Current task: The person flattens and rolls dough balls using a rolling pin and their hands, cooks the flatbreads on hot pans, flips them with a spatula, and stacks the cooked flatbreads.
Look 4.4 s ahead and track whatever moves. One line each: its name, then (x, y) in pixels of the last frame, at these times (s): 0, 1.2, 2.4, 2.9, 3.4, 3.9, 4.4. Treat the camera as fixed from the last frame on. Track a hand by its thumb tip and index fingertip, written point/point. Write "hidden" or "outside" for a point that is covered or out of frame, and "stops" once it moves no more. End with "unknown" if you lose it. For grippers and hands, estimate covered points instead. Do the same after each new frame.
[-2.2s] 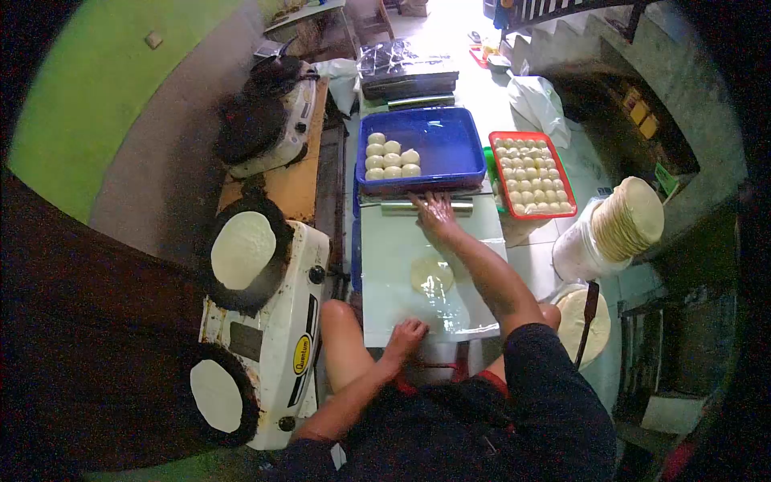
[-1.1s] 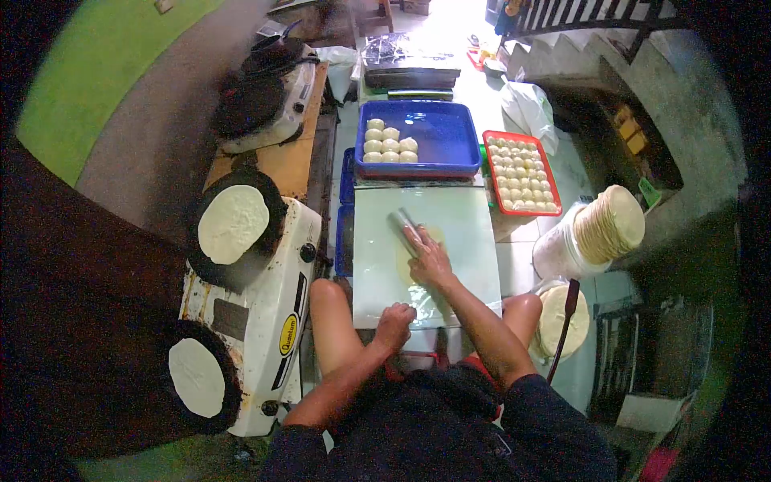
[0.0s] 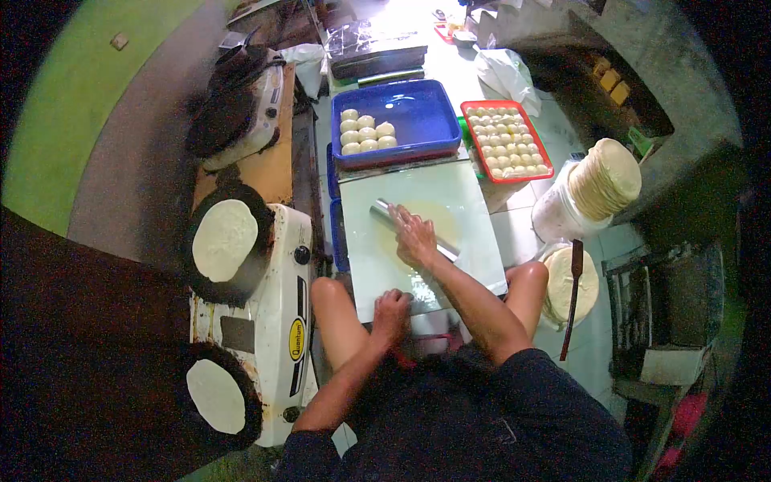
steel rolling pin: (414, 230) (408, 196) (402, 173) stops
dark wooden spatula: (573, 296) (573, 296) (278, 279) (218, 264) (254, 240) (268, 219) (333, 225)
round flatbread: (225, 240) (225, 240) (225, 240) (205, 243) (224, 234) (238, 244) (301, 202)
left hand: (406, 311)/(408, 302) (417, 279)/(416, 257) (392, 287)/(381, 259) (321, 308)/(300, 287) (219, 247)/(209, 243) (212, 252)/(208, 200) (210, 221)/(196, 209)
right hand: (402, 241)/(393, 207) (400, 201)/(400, 176) (346, 292)/(324, 279) (243, 260)/(233, 252) (324, 240)/(311, 234) (327, 206)/(310, 205) (382, 236)/(369, 224)

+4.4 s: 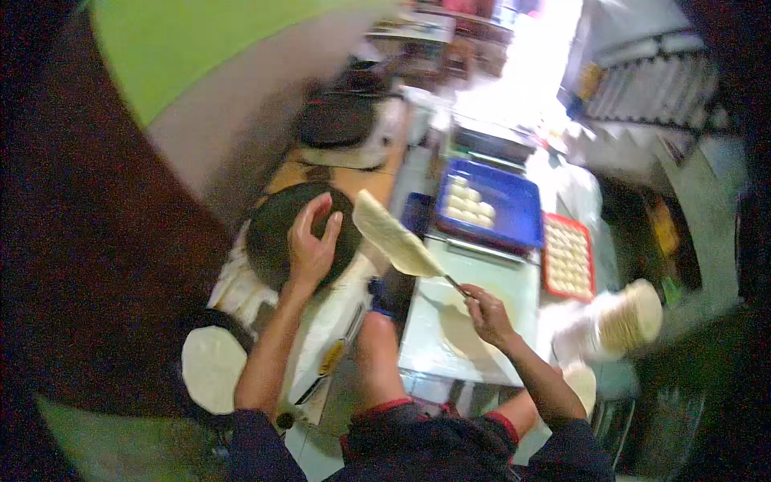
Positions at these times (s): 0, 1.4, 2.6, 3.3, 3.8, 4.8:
dark wooden spatula: (443, 276) (572, 409) (574, 380) stops
clear plastic sheet: (470, 319) (470, 319) (491, 269) (492, 218) stops
round flatbread: (395, 237) (575, 390) stops
piece of dough: (472, 325) (472, 325) (472, 325) (477, 323) (476, 338) (286, 190)
left hand: (341, 216)/(328, 197) (542, 430)/(559, 415) (506, 214)/(507, 203) (455, 295)/(455, 284) (462, 308)/(459, 318) (268, 217)/(269, 209)
right hand: (470, 301)/(464, 287) (567, 444)/(566, 444) (529, 315)/(526, 312) (474, 289)/(470, 283) (507, 318)/(483, 305) (320, 194)/(302, 184)

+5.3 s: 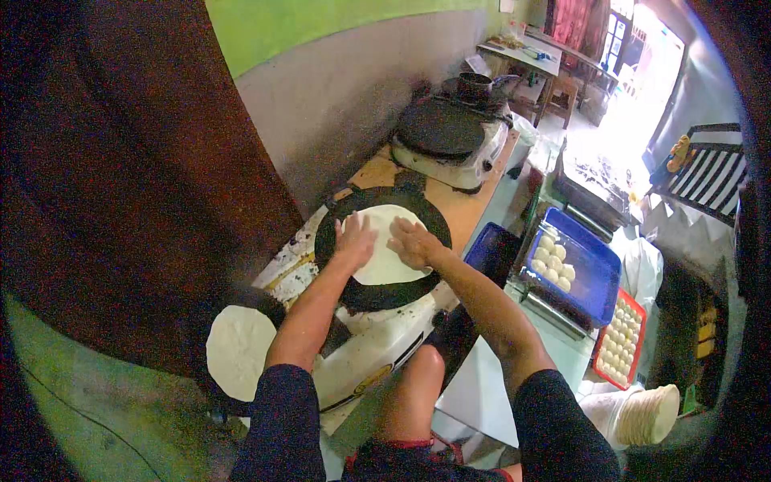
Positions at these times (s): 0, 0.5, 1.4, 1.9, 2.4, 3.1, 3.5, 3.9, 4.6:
steel rolling pin: (554, 315) (554, 315) (554, 315) (554, 315) (554, 315) (554, 315) (551, 320) (541, 364) (541, 364)
clear plastic sheet: (576, 275) (570, 280) (539, 308) (529, 346) (568, 321) (537, 383) (517, 386) (517, 389) (521, 391)
piece of dough: (567, 272) (567, 272) (567, 272) (593, 269) (525, 380) stops
left hand: (376, 226)/(368, 207) (432, 263)/(406, 281) (495, 348)/(471, 322) (515, 331)/(515, 315) (583, 317)/(582, 315) (524, 399)/(525, 397) (488, 425)/(491, 423) stops
right hand: (393, 241)/(393, 223) (566, 300)/(557, 298) (583, 272)/(581, 276) (591, 268)/(596, 264) (512, 375)/(528, 353) (588, 389)/(591, 379) (542, 329)/(550, 304) (527, 368)/(542, 349) (529, 364)/(542, 347)

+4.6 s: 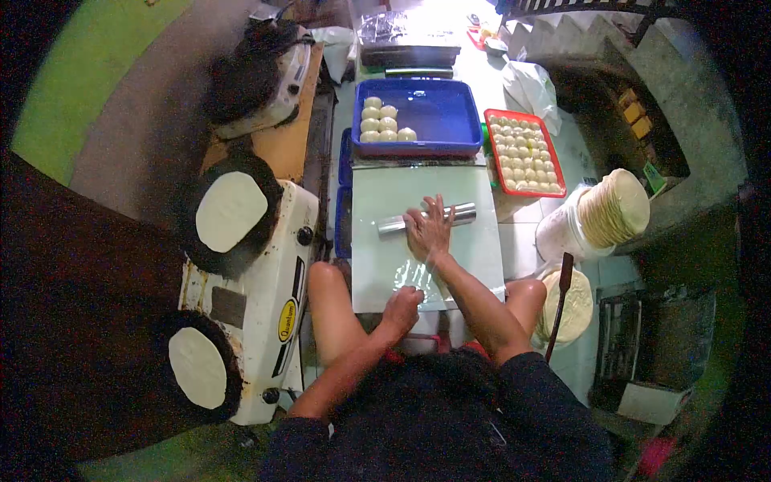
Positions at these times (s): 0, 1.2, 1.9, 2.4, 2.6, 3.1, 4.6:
steel rolling pin: (426, 218) (424, 225) (438, 231) (423, 186) (423, 170) stops
dark wooden spatula: (559, 306) (559, 306) (559, 306) (559, 306) (559, 306) (565, 302) (208, 393)
round flatbread: (198, 368) (198, 368) (198, 368) (198, 368) (198, 368) (198, 368) (186, 386)
left hand: (410, 305)/(416, 302) (412, 306)/(417, 303) (406, 310)/(409, 299) (418, 266)/(414, 246) (434, 227)/(425, 199) (432, 248)/(423, 219) (309, 407)/(315, 394)
right hand: (409, 224)/(410, 202) (415, 219)/(420, 193) (426, 243)/(419, 219) (417, 189)/(411, 169) (513, 207)/(531, 188) (558, 342)/(570, 335) (239, 378)/(224, 380)

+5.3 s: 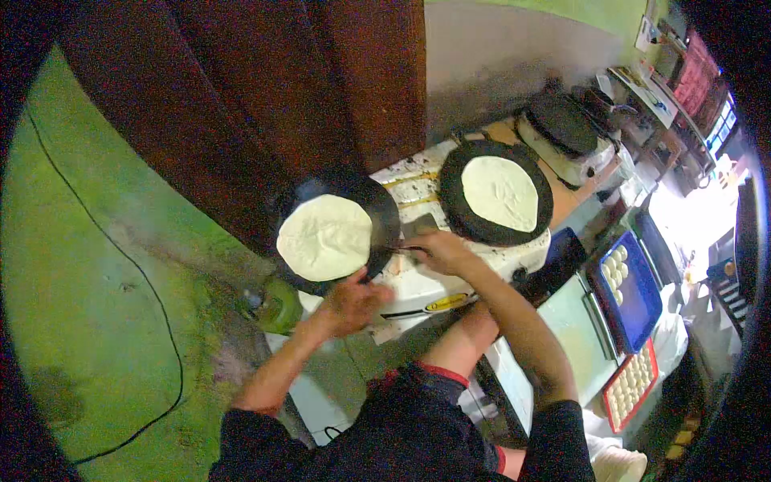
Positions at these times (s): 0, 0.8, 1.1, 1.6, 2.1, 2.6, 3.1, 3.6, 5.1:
dark wooden spatula: (379, 248) outside outside outside outside outside (577, 473) stops
clear plastic sheet: (564, 343) (564, 343) (564, 343) (564, 343) (564, 343) (548, 360) (592, 338) (620, 303) (620, 303)
round flatbread: (324, 237) (601, 475) outside outside stops
piece of dough: (571, 355) (571, 355) (571, 355) (571, 355) (571, 355) (571, 355) (571, 355) (567, 365) (340, 184)
left hand: (381, 300)/(390, 295) (575, 452)/(568, 457) (558, 480)/outside (524, 481)/(520, 477) outside (516, 377)/(529, 373) (645, 296)/(651, 288) (575, 335)/(581, 326) (321, 196)/(325, 196)
right hand: (415, 255)/(405, 247) outside outside outside outside outside (594, 376)/(593, 374) (579, 341)/(584, 330) (373, 186)/(360, 145)

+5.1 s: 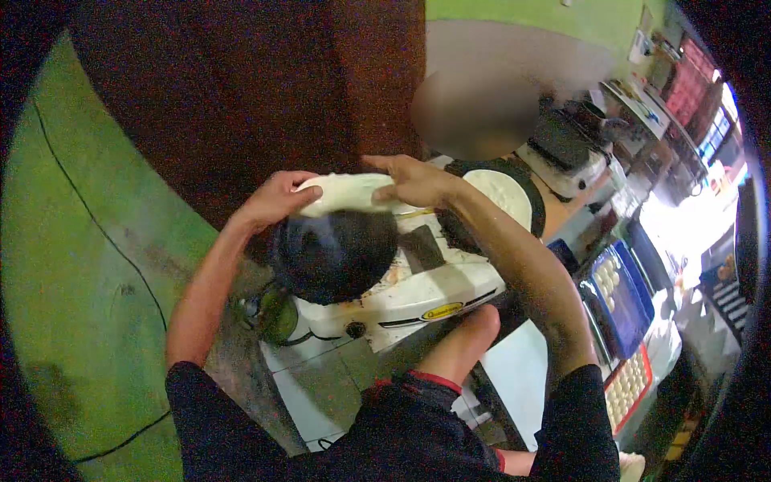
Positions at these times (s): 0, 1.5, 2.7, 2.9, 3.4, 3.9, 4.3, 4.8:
steel rolling pin: (594, 334) (594, 334) (594, 334) (594, 334) (594, 334) (594, 334) (594, 334) (578, 347)
clear plastic sheet: (613, 310) (613, 310) (613, 310) (573, 357) (609, 333) (596, 353) (561, 376) (546, 375)
piece of dough: (345, 194) (342, 243) stops
piece of dough: (609, 305) (609, 305) (610, 306) (612, 303) (554, 370) (551, 374) (564, 375) (564, 375)
left hand: (326, 204)/(329, 205) (574, 291)/(560, 267) (569, 327)/(575, 298) (565, 342)/(568, 328) (619, 325)/(620, 323) (614, 353)/(615, 350) (556, 388)/(557, 385) (505, 400)/(513, 401)
right hand: (376, 196)/(364, 157) (600, 358)/(590, 353) (611, 307)/(610, 308) (607, 304)/(612, 302) (553, 367)/(561, 357) (538, 359)/(562, 350) (577, 399)/(579, 393) (568, 348)/(580, 332)

